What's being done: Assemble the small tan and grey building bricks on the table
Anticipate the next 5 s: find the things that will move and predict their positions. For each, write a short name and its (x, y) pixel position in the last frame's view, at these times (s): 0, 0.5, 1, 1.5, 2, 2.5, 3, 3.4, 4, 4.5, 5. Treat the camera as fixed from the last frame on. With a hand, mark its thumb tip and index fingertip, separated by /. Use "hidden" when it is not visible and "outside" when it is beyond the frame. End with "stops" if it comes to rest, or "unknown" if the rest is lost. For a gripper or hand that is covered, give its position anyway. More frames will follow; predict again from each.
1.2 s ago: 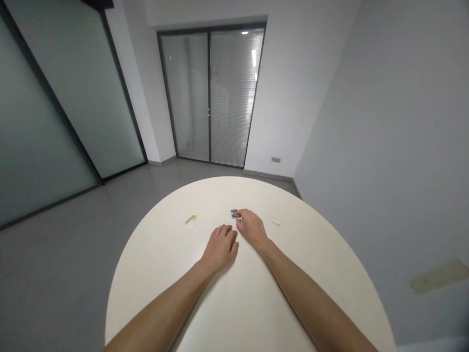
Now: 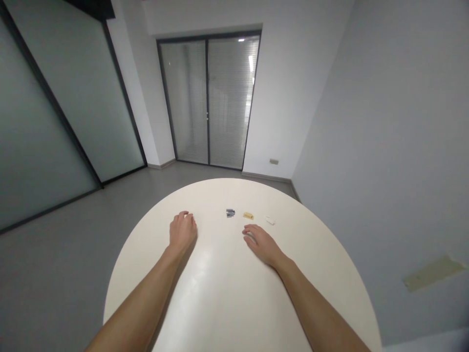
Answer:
small tan brick: hidden hidden (206, 220) (233, 238) (237, 240) stops
left hand: (193, 220)/(194, 217) (199, 222)/(202, 222) (206, 228)/(212, 227) (230, 239)/(236, 240) stops
right hand: (248, 237)/(243, 234) (249, 242)/(244, 238) (249, 242)/(244, 238) (248, 240)/(242, 237) (240, 244)/(237, 244) (242, 238)/(240, 240) stops

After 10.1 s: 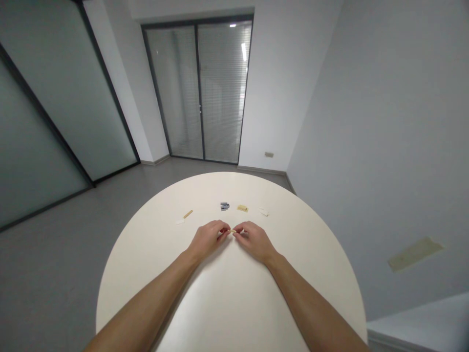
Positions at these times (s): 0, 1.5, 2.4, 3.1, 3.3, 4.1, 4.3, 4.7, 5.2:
small tan brick: (232, 232) (232, 231) (232, 231) (232, 232) (231, 231) (232, 232) (233, 232) (244, 218) (243, 205)
right hand: (236, 233)/(234, 233) (235, 233)/(233, 232) (236, 231)/(233, 232) (235, 233)/(234, 233) (236, 233)/(234, 233) (236, 234)/(234, 234) (238, 232)/(236, 231) (248, 218)/(246, 219) (245, 204)/(244, 204)

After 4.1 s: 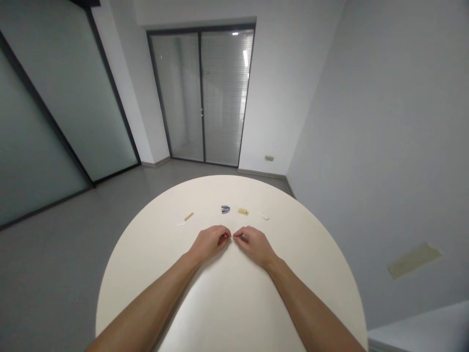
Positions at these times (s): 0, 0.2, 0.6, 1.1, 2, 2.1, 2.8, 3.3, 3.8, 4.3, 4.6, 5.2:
small tan brick: (232, 236) (233, 235) (245, 221) (244, 209) hidden hidden hidden hidden hidden hidden hidden hidden
long thin tan brick: (189, 216) (189, 216) (189, 216) (189, 216) hidden hidden (228, 235) (230, 230) stops
left hand: (225, 238)/(229, 237) (227, 240)/(231, 235) (227, 240)/(232, 238) (226, 240)/(231, 236) (199, 220)/(200, 215) (192, 218)/(193, 214) (225, 235)/(228, 237) (222, 234)/(228, 234) stops
right hand: (236, 238)/(234, 237) (239, 236)/(237, 235) (249, 221)/(246, 222) (246, 208)/(245, 207) (241, 226)/(238, 225) (241, 228)/(238, 227) (234, 235)/(231, 233) (236, 230)/(234, 232) stops

